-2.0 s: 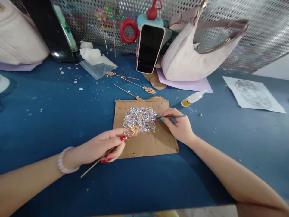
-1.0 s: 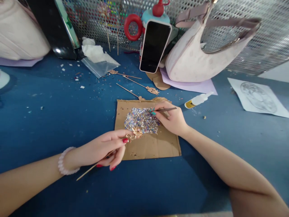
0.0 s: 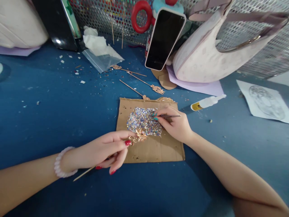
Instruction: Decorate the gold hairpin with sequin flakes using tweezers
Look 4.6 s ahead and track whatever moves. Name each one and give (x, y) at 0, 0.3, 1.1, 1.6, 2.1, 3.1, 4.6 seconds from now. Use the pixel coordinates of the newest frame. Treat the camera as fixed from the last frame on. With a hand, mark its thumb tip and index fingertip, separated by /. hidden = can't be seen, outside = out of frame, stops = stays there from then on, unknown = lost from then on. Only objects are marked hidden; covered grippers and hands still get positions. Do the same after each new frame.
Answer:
gold flower hairpin: (134, 139) (134, 139) (136, 143) (136, 147) (135, 145) (132, 143) (128, 134)
metal tweezers: (166, 116) (167, 117) (175, 142) (178, 145) (180, 145) (174, 142) (166, 144)
left hand: (133, 142)/(142, 138) (132, 142)/(142, 137) (133, 147)/(144, 139) (134, 149)/(144, 143) (136, 145)/(142, 139) (132, 144)/(138, 139) (126, 136)/(133, 131)
right hand: (157, 115)/(155, 118) (157, 115)/(155, 118) (156, 141)/(156, 145) (157, 143)/(156, 148) (159, 144)/(159, 147) (155, 140)/(155, 143) (150, 143)/(151, 145)

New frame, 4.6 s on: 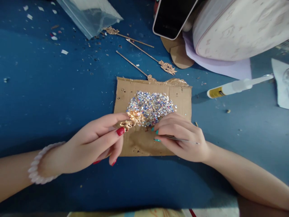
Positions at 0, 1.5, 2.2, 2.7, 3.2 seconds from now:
metal tweezers: (175, 139) (175, 140) (173, 143) (172, 146) (173, 146)
right hand: (155, 136)/(156, 139) (154, 137)/(156, 139) (153, 142)/(154, 142) (154, 144)/(154, 145) (153, 145)/(153, 144)

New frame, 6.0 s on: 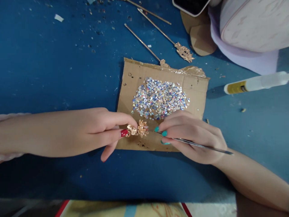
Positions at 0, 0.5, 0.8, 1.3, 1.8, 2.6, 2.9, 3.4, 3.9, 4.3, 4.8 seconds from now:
metal tweezers: (191, 142) (189, 143) (192, 143) (199, 137) (188, 141) (177, 152) (181, 151) (188, 147) (192, 130) (196, 131) (196, 137)
right hand: (162, 138)/(162, 142) (161, 139)/(160, 141) (161, 139)/(161, 141) (167, 135)/(170, 136) (169, 135)/(167, 140) (166, 144)/(162, 150) (169, 146)/(168, 149) (173, 141)/(171, 143) (180, 124)/(173, 127) (183, 124)/(177, 128) (181, 128)/(176, 134)

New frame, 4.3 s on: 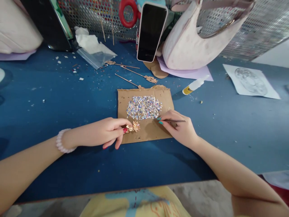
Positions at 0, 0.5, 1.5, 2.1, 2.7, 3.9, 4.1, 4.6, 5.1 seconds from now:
metal tweezers: (171, 121) (171, 124) (169, 133) (168, 134) (169, 136) (169, 134) (169, 134) (169, 137) (169, 136)
right hand: (162, 119)/(160, 123) (161, 121)/(158, 125) (157, 131)/(156, 135) (157, 131)/(154, 135) (158, 133)/(155, 136) (157, 132)/(157, 135) (157, 131)/(156, 135) (159, 134)/(156, 136) (159, 133)/(156, 137)

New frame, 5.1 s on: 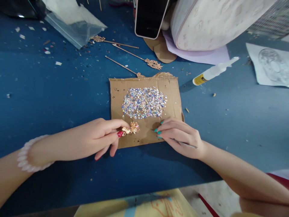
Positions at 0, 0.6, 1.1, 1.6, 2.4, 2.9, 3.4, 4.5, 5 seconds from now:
gold flower hairpin: (126, 130) (127, 130) (127, 130) (127, 130) (127, 130) (127, 130) (127, 130) (127, 125) (128, 124)
metal tweezers: (175, 140) (175, 138) (174, 136) (174, 142) (168, 156) (174, 143) (175, 137) (174, 128) (169, 138)
left hand: (124, 134)/(132, 132) (125, 133)/(131, 134) (125, 134)/(132, 134) (124, 131)/(131, 132) (123, 132)/(131, 133) (122, 132)/(132, 132) (123, 132)/(132, 132) (125, 131)/(128, 129) (126, 130)/(132, 124)
right hand: (162, 135)/(158, 139) (161, 134)/(159, 141) (160, 132)/(159, 137) (161, 136)/(158, 140) (156, 143)/(159, 147) (159, 137)/(157, 140) (160, 133)/(158, 139) (162, 126)/(156, 127) (163, 137)/(149, 130)

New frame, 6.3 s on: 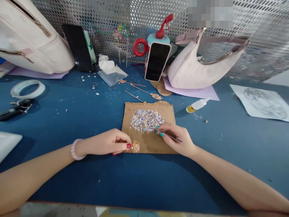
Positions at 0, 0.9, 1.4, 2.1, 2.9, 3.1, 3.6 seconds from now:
metal tweezers: (168, 135) (168, 133) (175, 123) (171, 124) (168, 127) (168, 126) (171, 124)
left hand: (129, 148)/(123, 153) (127, 145)/(127, 147) (127, 146)/(129, 146) (133, 156)/(132, 156) (127, 160)/(136, 154) (128, 159)/(137, 153) (127, 158)/(137, 151)
right hand: (161, 133)/(157, 132) (161, 131)/(157, 133) (166, 122)/(164, 121) (162, 124)/(160, 123) (161, 126)/(158, 127) (162, 126)/(158, 127) (165, 124)/(162, 124)

